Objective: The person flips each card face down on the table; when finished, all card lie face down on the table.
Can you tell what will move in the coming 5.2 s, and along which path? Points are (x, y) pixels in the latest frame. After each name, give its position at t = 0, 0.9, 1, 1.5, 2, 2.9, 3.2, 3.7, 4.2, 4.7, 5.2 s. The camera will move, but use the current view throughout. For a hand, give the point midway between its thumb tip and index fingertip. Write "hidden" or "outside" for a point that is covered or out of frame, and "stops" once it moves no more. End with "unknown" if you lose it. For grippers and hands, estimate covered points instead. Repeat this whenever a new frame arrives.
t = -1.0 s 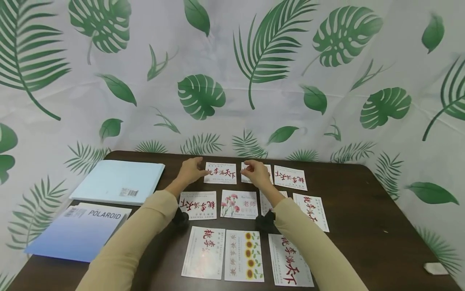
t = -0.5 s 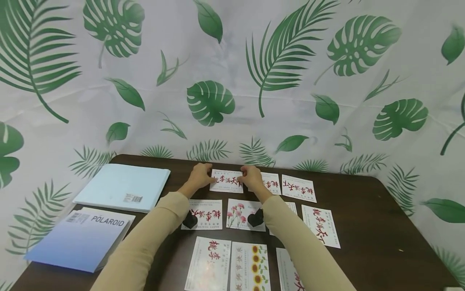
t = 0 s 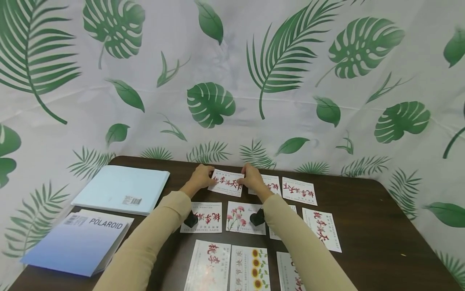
white card with red calligraphy: (227, 183) (222, 182) (222, 181) (225, 173) (224, 167) (214, 183) stops
left hand: (218, 175) (212, 169) (212, 168) (219, 164) (212, 164) (200, 181) (200, 181) (201, 181) (201, 177) (238, 172) (250, 172)
right hand: (242, 177) (239, 176) (233, 179) (221, 180) (240, 173) (230, 186) (231, 187) (275, 177) (279, 180) (281, 178) (278, 175)

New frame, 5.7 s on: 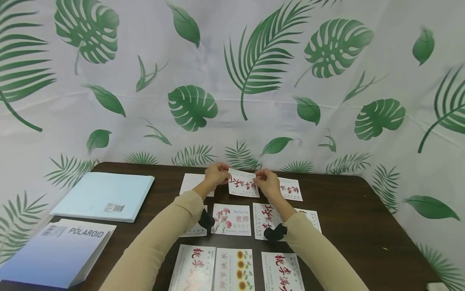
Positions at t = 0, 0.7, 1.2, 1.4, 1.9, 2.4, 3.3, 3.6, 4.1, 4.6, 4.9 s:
white card with red calligraphy: (243, 184) (242, 176) (247, 168) (246, 169) (238, 183) (238, 188) stops
left hand: (233, 173) (236, 169) (233, 169) (232, 173) (225, 185) (226, 189) (225, 191) (225, 190) (241, 178) (270, 177) (272, 178)
right hand: (256, 177) (238, 183) (264, 171) (264, 172) (255, 184) (256, 190) (300, 183) (299, 184) (300, 184) stops

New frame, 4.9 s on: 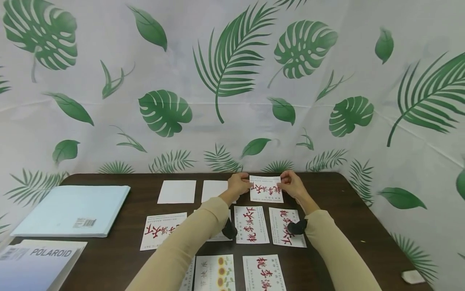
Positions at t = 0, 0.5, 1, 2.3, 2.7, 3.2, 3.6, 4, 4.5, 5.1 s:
white card with red calligraphy: (266, 189) (263, 188) (259, 182) (262, 187) (261, 190) stops
left hand: (252, 180) (251, 179) (251, 177) (250, 190) (250, 194) (247, 196) (247, 192) (215, 190) (156, 209) (151, 220)
right hand: (281, 181) (273, 183) (254, 190) (280, 189) (280, 193) (280, 194) (280, 185) (246, 190) (195, 208) (185, 216)

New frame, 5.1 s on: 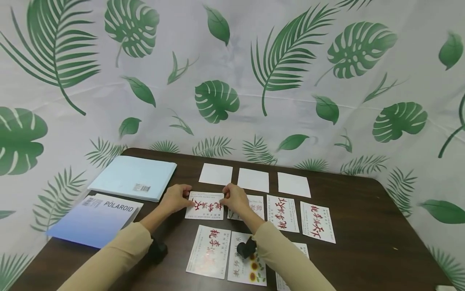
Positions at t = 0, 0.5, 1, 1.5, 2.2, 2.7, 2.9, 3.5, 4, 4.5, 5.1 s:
white card with red calligraphy: (205, 205) (205, 205) (206, 197) (207, 191) (201, 196) (200, 200) stops
white card with pink carnations: (246, 208) (246, 208) (246, 210) (248, 210) (248, 210) (247, 206) (247, 206) (245, 204) (245, 204) (244, 203) (240, 198)
left hand: (194, 196) (194, 194) (197, 184) (203, 177) (189, 193) (189, 196) (188, 196) (189, 195) (224, 188) (235, 189) (236, 187)
right hand: (224, 197) (224, 196) (201, 199) (212, 194) (219, 201) (219, 206) (225, 201) (262, 198) (263, 198) (263, 197) (235, 201)

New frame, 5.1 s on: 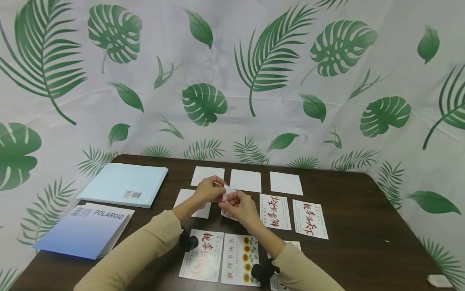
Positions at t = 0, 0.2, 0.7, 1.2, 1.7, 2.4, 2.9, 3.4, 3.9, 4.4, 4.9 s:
left hand: (227, 189) (230, 188) (228, 194) (218, 200) (218, 205) (219, 205) (221, 201) (252, 198) (263, 195) (261, 192) (270, 191)
right hand: (226, 202) (229, 204) (251, 196) (252, 203) (251, 209) (253, 208) (285, 201) (288, 201) (288, 200) (271, 207) (272, 207)

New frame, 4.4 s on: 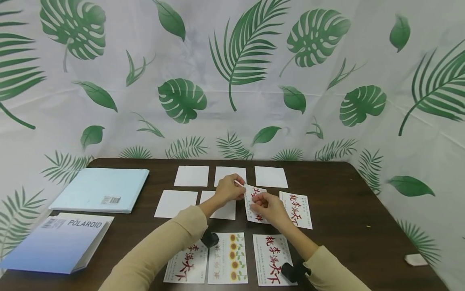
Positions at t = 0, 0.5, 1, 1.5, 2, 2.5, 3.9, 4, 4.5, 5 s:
white card with red calligraphy: (256, 204) (258, 203) (260, 191) (256, 205) stops
left hand: (246, 188) (254, 187) (250, 196) (245, 207) (243, 209) (244, 210) (281, 192) stops
right hand: (256, 203) (257, 202) (275, 191) (271, 205) (271, 207) (288, 197) (307, 195) (307, 195) (286, 210) (286, 210)

